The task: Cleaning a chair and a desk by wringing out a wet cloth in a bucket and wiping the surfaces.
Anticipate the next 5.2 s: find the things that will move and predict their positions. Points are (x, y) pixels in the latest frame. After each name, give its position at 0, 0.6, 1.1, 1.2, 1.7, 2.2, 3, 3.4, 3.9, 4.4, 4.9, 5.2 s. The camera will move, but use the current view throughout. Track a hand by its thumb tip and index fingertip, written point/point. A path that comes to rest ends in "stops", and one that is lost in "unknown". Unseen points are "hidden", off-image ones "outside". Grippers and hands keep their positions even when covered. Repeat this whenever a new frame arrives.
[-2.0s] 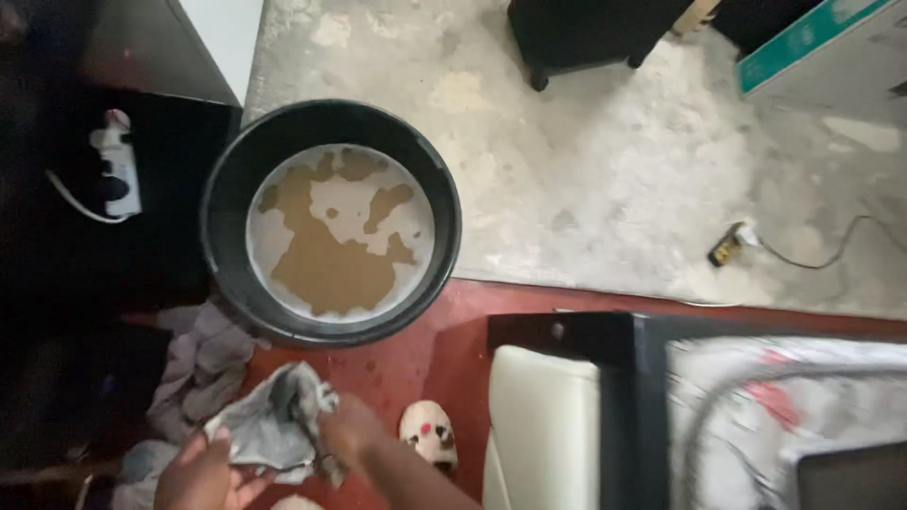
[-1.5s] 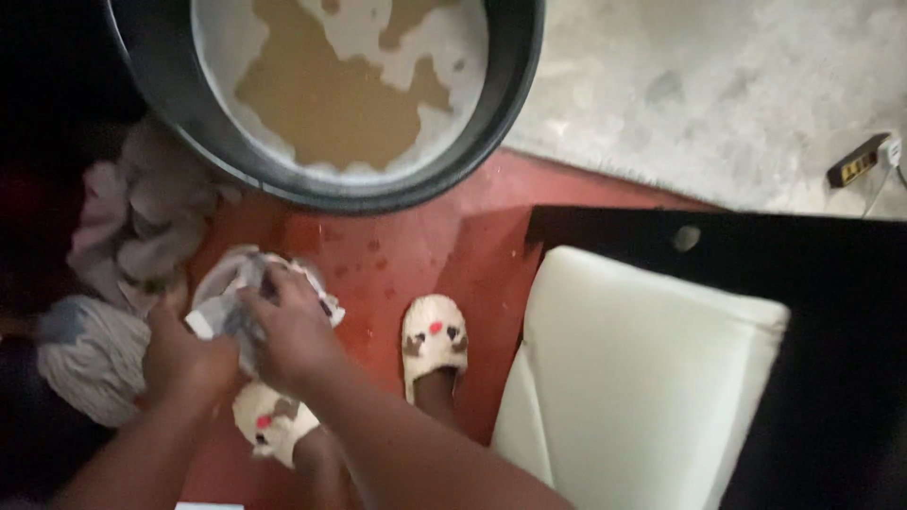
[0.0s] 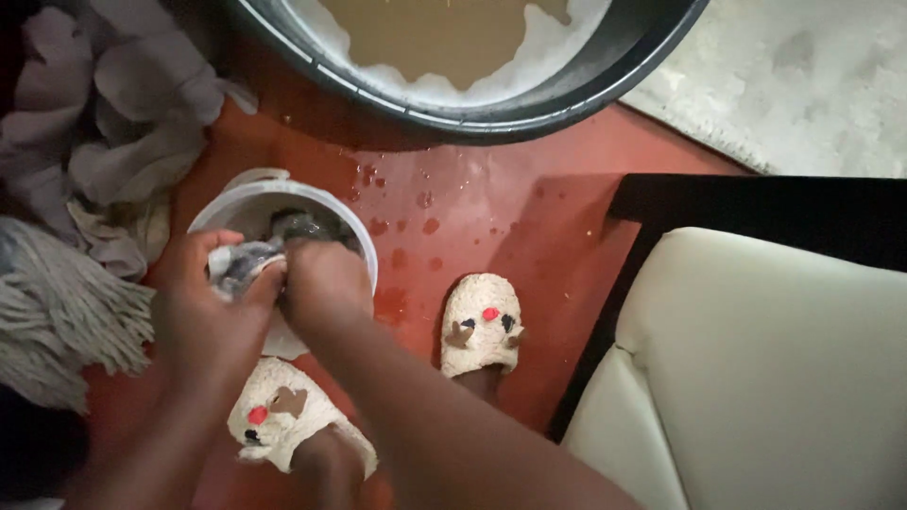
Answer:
grey and white patterned cloth: (255, 264) (276, 232) (272, 253) (265, 263) (276, 229) (271, 235) (286, 244) (257, 238) (247, 258) (299, 280) (264, 213) (289, 259)
left hand: (277, 274)/(237, 243) (274, 253)/(263, 263) (263, 273)/(255, 274) (248, 301)/(245, 282) (260, 240)/(252, 227) (247, 244)/(256, 227) (297, 236)/(298, 236) (219, 196)/(235, 236) (255, 193)/(258, 209) (251, 255)/(269, 266) (305, 216)/(302, 249) (226, 244)/(256, 271)
right hand: (290, 284)/(295, 269) (291, 274)/(295, 265) (286, 282)/(279, 268) (265, 302)/(261, 270) (286, 244)/(291, 232) (278, 241)/(299, 214) (259, 193)/(238, 210) (259, 235)/(256, 242) (247, 288)/(245, 241) (277, 226)/(257, 267) (284, 234)/(267, 248) (288, 228)/(273, 238)

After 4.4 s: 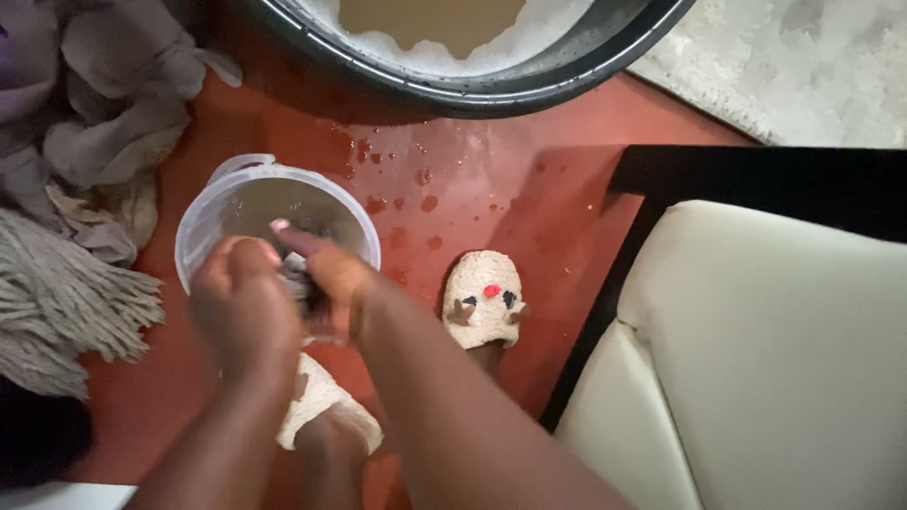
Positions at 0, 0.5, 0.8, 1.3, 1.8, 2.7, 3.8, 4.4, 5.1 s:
grey and white patterned cloth: (298, 276) (263, 212) (288, 258) (284, 221) (286, 220) (280, 260) (277, 222) (263, 281) (275, 259)
left hand: (251, 252)/(269, 263) (303, 213)/(300, 245) (227, 243)/(256, 269) (289, 269)/(288, 264) (266, 247)/(283, 244) (222, 261)/(192, 248) (260, 234)/(261, 223) (205, 298)/(242, 273) (231, 213)/(264, 248)
right hand: (276, 226)/(257, 265) (283, 234)/(267, 248) (287, 228)/(272, 238) (285, 245)/(288, 238) (279, 250)/(284, 254) (341, 208)/(300, 228) (278, 228)/(301, 221) (260, 209)/(241, 256) (290, 243)/(282, 252)

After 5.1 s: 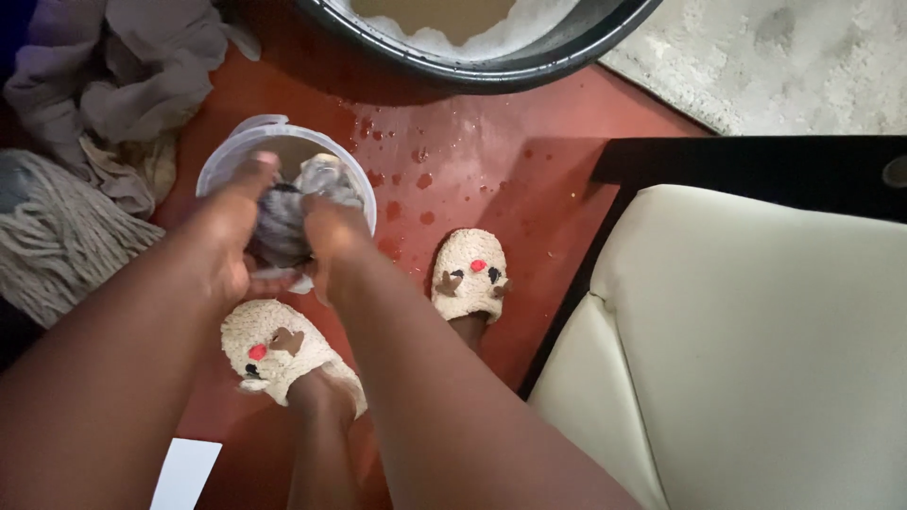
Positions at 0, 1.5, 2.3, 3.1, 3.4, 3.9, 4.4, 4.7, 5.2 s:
grey and white patterned cloth: (291, 210) (298, 202) (321, 205) (314, 218) (268, 208) (306, 185) (300, 189) (309, 188) (256, 192)
left hand: (255, 154)/(280, 199) (346, 230)/(331, 232) (361, 230)/(342, 232) (327, 228)/(349, 253) (308, 233)/(294, 249) (351, 205)/(348, 213) (342, 206)/(317, 206) (325, 198)/(297, 198) (277, 223)/(301, 214)
right hand: (307, 196)/(296, 206) (296, 171)/(274, 161) (315, 159)/(306, 176) (341, 162)/(279, 116) (222, 161)/(199, 123) (226, 128)/(268, 161) (290, 126)/(317, 157) (314, 126)/(343, 155) (323, 147)/(303, 146)

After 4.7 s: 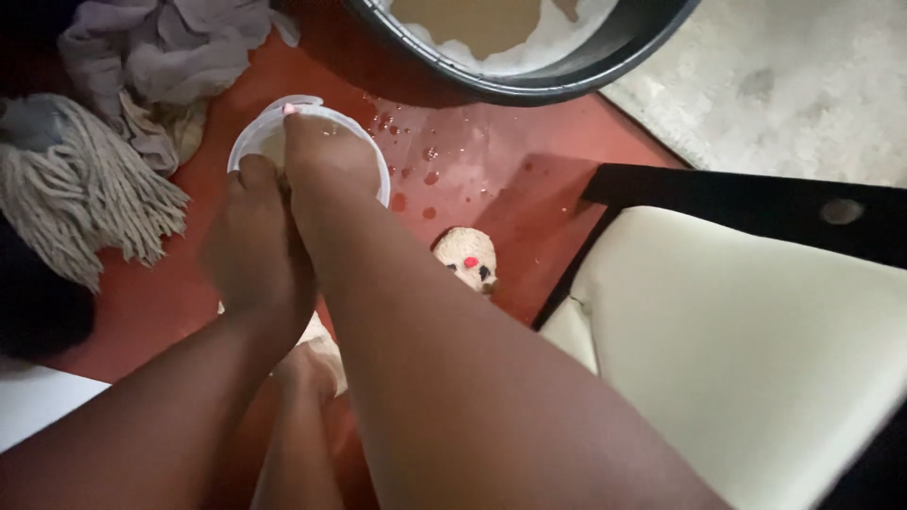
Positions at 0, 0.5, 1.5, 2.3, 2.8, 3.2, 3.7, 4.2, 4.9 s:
grey and white patterned cloth: (282, 176) (237, 177) (246, 238) (268, 210) (263, 189) (243, 247) (241, 257) (259, 226) (258, 181)
left hand: (304, 187)/(270, 186) (271, 213)/(295, 204) (343, 284)/(331, 285) (318, 236)/(261, 204) (309, 260)/(312, 276) (253, 293)/(275, 335) (341, 303)/(334, 319) (318, 252)/(282, 256) (289, 226)/(233, 192)
right hand: (288, 109)/(315, 142) (309, 133)/(284, 130) (94, 26)/(196, 158) (279, 58)/(278, 129) (272, 97)/(252, 105) (201, 139)/outside (36, 143)/(170, 209) (257, 74)/(253, 147) (298, 41)/(324, 122)

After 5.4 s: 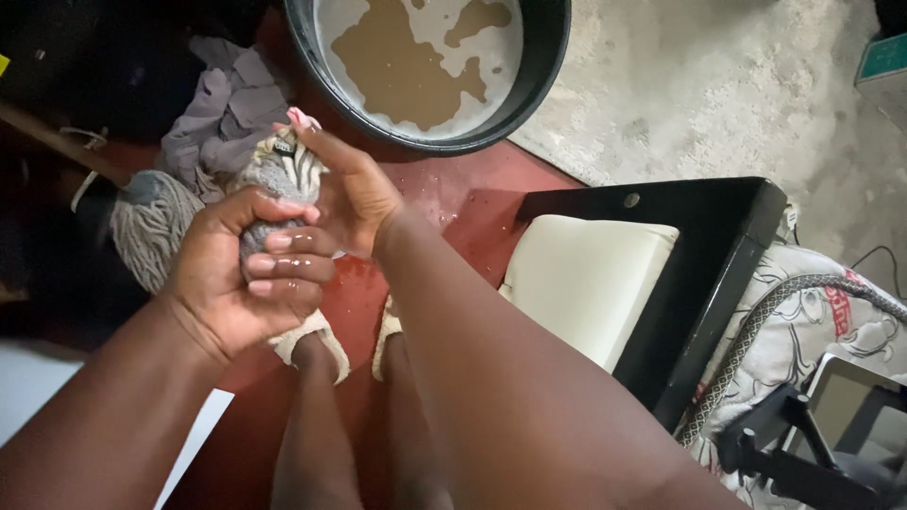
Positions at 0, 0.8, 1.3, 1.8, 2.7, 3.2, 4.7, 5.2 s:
grey and white patterned cloth: (281, 181) (295, 192) (289, 195) (309, 184) (337, 192) (302, 190) (311, 179) (291, 200)
left hand: (289, 209)/(290, 225) (347, 226)/(338, 234) (346, 210)/(318, 220) (329, 206)/(290, 185) (341, 200)/(365, 222) (368, 225)/(361, 233) (326, 199)/(331, 215) (345, 237)/(331, 242)
right hand: (306, 127)/(278, 135) (204, 77)/(259, 143) (279, 103)/(290, 157) (346, 104)/(332, 139) (311, 129)/(257, 75) (206, 121)/(270, 164) (306, 120)/(277, 85) (175, 109)/(212, 159)

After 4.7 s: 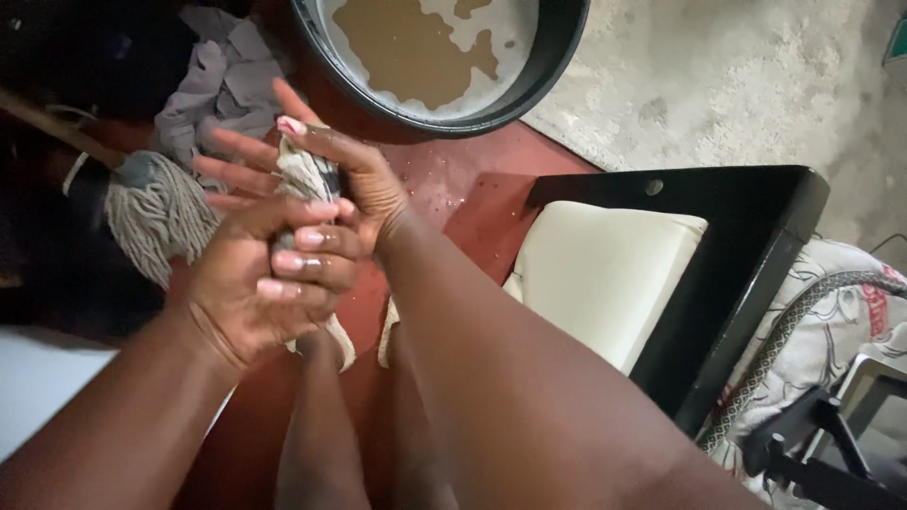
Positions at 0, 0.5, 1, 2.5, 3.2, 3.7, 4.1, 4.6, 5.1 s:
grey and white patterned cloth: (305, 181) (285, 204) (265, 210) (152, 205) (204, 111) outside outside hidden hidden
left hand: (319, 204)/(326, 221) (344, 244)/(329, 249) (312, 224)/(296, 240) (313, 275)/(264, 294) (200, 172)/(147, 128) outside outside outside unknown
right hand: (297, 118)/(269, 82) (157, 110)/(202, 162) (226, 115)/(246, 165) outside/(33, 136) outside/(222, 21) unknown

